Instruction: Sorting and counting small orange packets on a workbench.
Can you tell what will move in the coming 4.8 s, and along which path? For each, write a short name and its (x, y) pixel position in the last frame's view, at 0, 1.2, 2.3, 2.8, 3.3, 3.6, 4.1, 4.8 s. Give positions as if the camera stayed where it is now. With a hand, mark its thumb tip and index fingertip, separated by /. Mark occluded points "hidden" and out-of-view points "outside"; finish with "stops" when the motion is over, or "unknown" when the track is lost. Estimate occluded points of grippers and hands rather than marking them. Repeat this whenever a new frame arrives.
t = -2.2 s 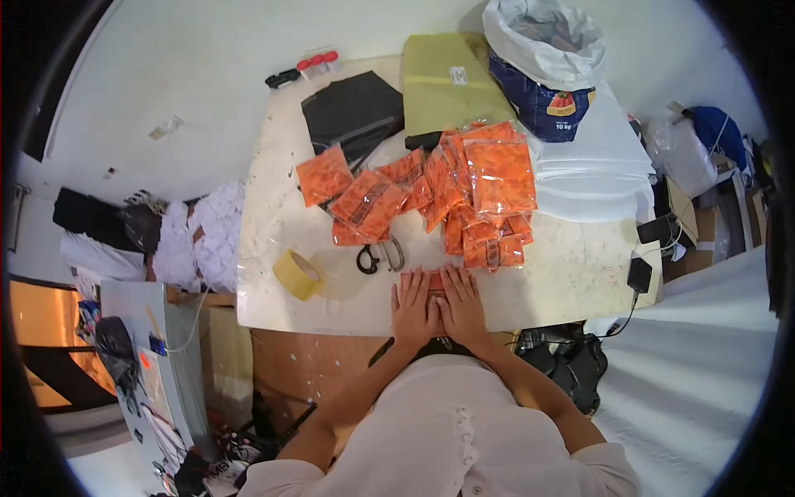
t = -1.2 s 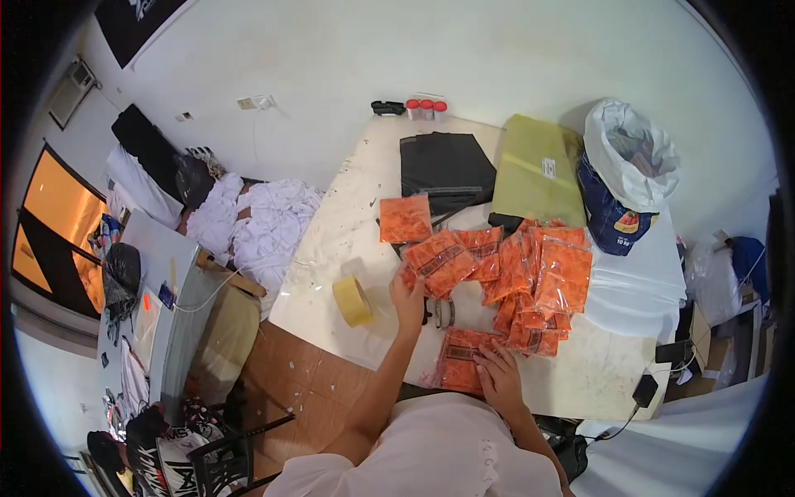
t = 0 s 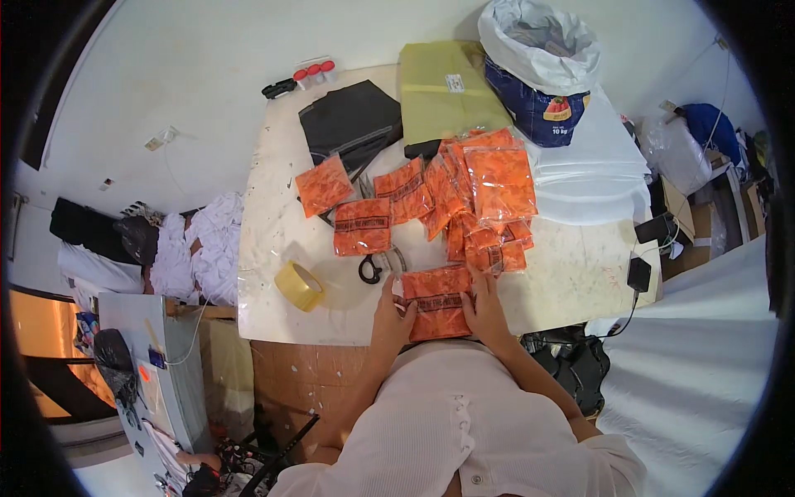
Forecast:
orange packet with black label: (435, 302) (420, 302) (414, 308) (414, 308) (414, 308) hidden hidden hidden
orange packet with black label: (361, 226) (361, 226) (361, 226) (355, 233) (389, 262) (413, 302) stops
left hand: (414, 304)/(395, 279) (414, 308)/(400, 282) (345, 247)/(328, 236) (343, 239)/(343, 240) (362, 275)/(367, 262) (386, 309)/(394, 308) (384, 313)/(358, 294) (413, 337)/(397, 286)
right hand: (465, 296)/(474, 263) (438, 292)/(452, 260) (416, 314)/(418, 280) (435, 287)/(435, 264) (431, 258)/(426, 228) (451, 300)/(447, 274) (459, 300)/(457, 277) unknown

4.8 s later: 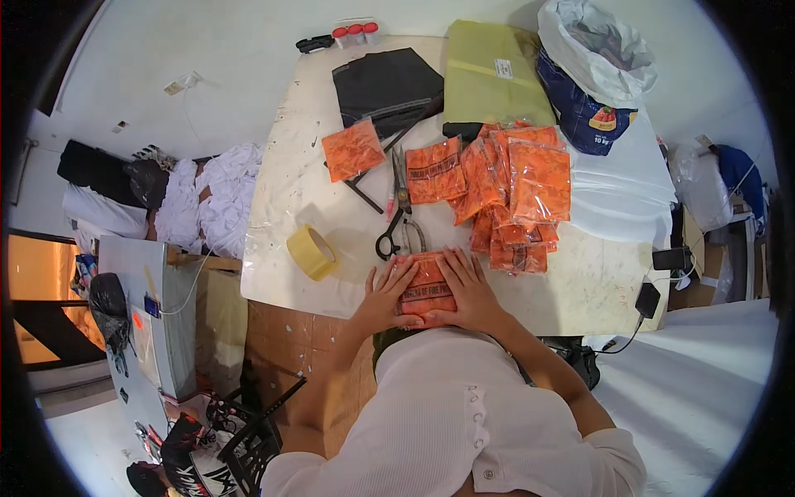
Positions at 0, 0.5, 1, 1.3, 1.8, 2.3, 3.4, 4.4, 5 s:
orange packet with black label: (427, 290) (433, 291) (437, 282) (444, 281) hidden hidden hidden hidden hidden
bunch of orange packets: (427, 293) (433, 293) (436, 287) (438, 289) (448, 294) (468, 298) (550, 280) (566, 291) (553, 280)
left hand: (422, 322)/(414, 267) (408, 274)/(406, 252) (381, 277)/(391, 270) (381, 283)/(400, 278) (416, 285)/(412, 287) (421, 301)/(411, 290) (407, 270)/(402, 242) (466, 321)/(487, 308) (467, 300)/(466, 271)

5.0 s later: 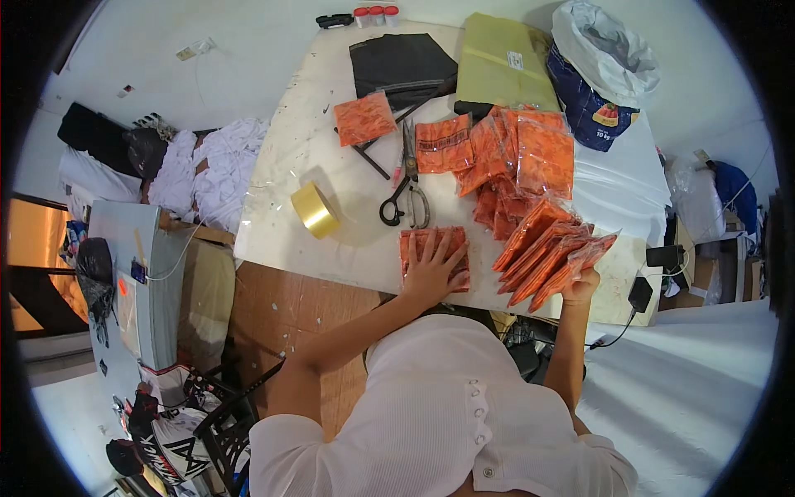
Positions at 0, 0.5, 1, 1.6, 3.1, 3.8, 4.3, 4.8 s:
bunch of orange packets: (553, 256) (542, 260) (488, 281) (554, 251) (551, 248) (524, 266) (584, 254) (579, 251)
orange packet with black label: hidden hidden (470, 272) (446, 249) (450, 256) (450, 256) hidden hidden
orange packet with black label: hidden hidden hidden hidden hidden (457, 176) (443, 254) (446, 255)
left hand: (466, 274)/(466, 244) (463, 276)/(466, 245) (465, 245)/(481, 245) (414, 242)/(413, 234) (464, 275)/(468, 239) (414, 193)/(425, 182) (431, 238)/(427, 226) (429, 244)/(416, 206)
right hand: (579, 279)/(576, 242) (569, 283)/(563, 246) (522, 284)/(503, 236) (577, 270)/(574, 231) (574, 271)/(574, 229) (542, 275)/(544, 240) (594, 274)/(599, 240) (592, 272)/(596, 238)

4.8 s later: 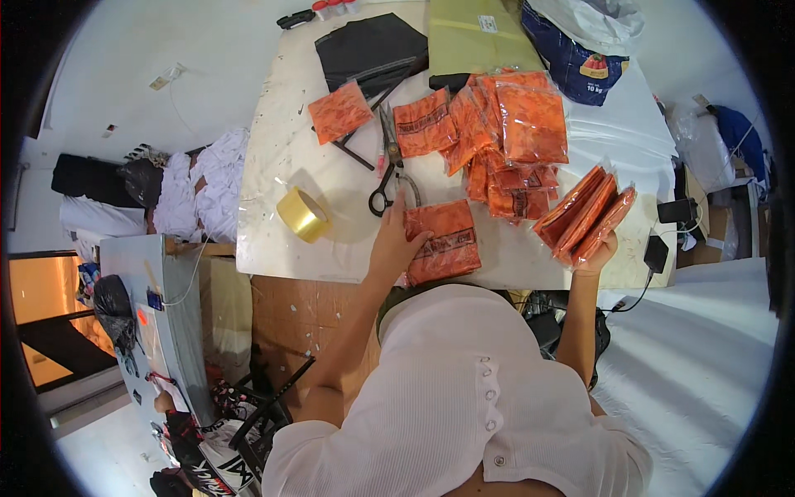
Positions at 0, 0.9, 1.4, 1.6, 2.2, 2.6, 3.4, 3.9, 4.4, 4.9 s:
bunch of orange packets: (585, 216) (578, 211) (557, 212) (535, 225) (530, 217) (508, 227) (576, 199) (575, 197) (567, 197) (526, 188)
orange packet with black label: hidden hidden hidden hidden (455, 178) (426, 234) (437, 239) stops
left hand: (426, 229)/(406, 193) (469, 253)/(465, 213) (466, 254)/(462, 214) (472, 222)/(472, 188) (431, 174)/(415, 155) (393, 221)/(423, 196) (423, 248)/(390, 215) (432, 239)/(405, 205) (466, 249)/(464, 213) (468, 246)/(458, 206)
right hand: (602, 238)/(602, 201) (600, 231)/(601, 193) (583, 230)/(577, 189) (568, 237)/(555, 193) (548, 228)/(526, 200) (537, 218)/(509, 189) (604, 208)/(590, 179) (603, 207)/(590, 176) (594, 203)/(580, 176) (558, 197)/(543, 174)

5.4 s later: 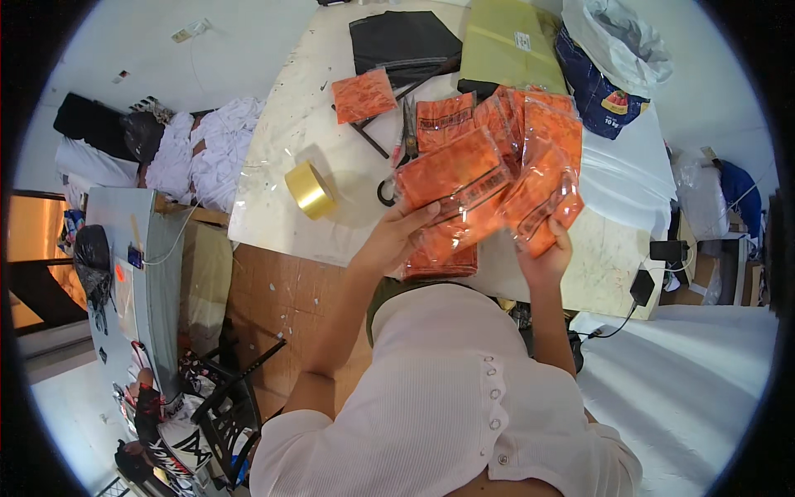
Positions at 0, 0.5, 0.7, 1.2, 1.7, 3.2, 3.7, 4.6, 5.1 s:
orange packet with black label: (452, 181) (446, 236) (443, 235) (443, 236) (443, 236) hidden hidden hidden hidden
orange packet with black label: (542, 199) (570, 205) (567, 204) (564, 200) (561, 204) (442, 231) stops
left hand: (433, 203)/(445, 191) (432, 237)/(410, 200) (432, 240)/(399, 194) (476, 245)/(479, 205) (468, 252)/(472, 214) (410, 225)/(404, 220) (413, 227)/(386, 198) (440, 254)/(431, 212) (406, 202)/(409, 197)
right hand: (555, 221)/(546, 195) (581, 223)/(578, 202) (578, 222)/(575, 202) (577, 216)/(573, 197) (576, 221)/(571, 199) (475, 214)/(475, 196) (481, 219)/(483, 199) (474, 232)/(481, 203) (484, 240)/(472, 228)

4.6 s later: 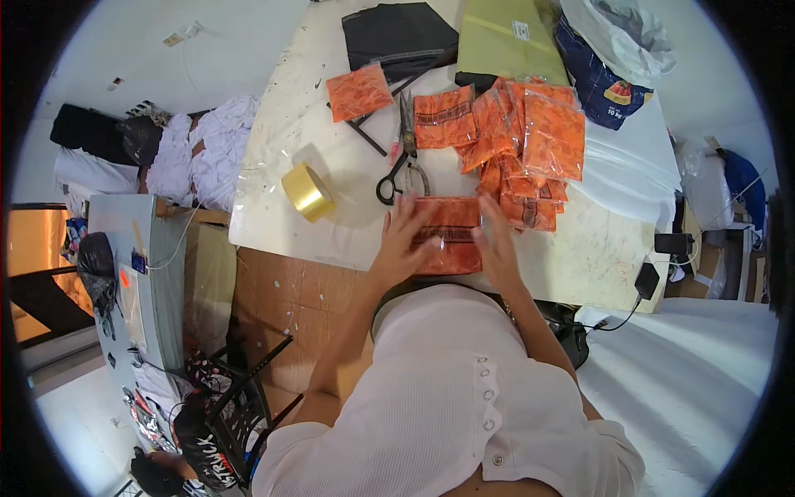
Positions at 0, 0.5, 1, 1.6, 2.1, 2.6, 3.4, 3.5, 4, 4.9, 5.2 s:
orange packet with black label: (446, 235) (446, 235) (447, 233) (464, 245) (464, 245) (464, 245) hidden hidden hidden hidden hidden
orange packet with black label: (443, 118) (443, 118) (443, 118) (446, 122) (434, 93) (445, 200) (440, 241) stops
orange packet in clear wrap: (553, 140) (553, 140) (553, 140) (553, 140) (564, 162) (583, 233) stops
orange packet in clear wrap: (484, 132) (484, 132) (484, 132) (484, 132) (484, 132) (484, 132) (484, 132) (484, 132) (484, 132) (484, 132) (466, 124)
left hand: (442, 253)/(432, 210) (406, 201)/(409, 195) (411, 199)/(408, 196) (445, 111)/(441, 89) (403, 98)/(394, 81) (377, 213)/(390, 192) (400, 239)/(396, 240) (399, 242)/(394, 240) (440, 237)/(437, 207) (433, 182)/(431, 160) (439, 151)/(438, 135)
right hand: (476, 231)/(482, 200) (486, 237)/(474, 224) (479, 239)/(481, 219) (559, 145)/(583, 134) (548, 186)/(560, 164) (484, 190)/(476, 179) (473, 235)/(487, 204) (478, 231)/(494, 197) (444, 239)/(447, 203) (439, 237)/(449, 199) (485, 217)/(497, 183)

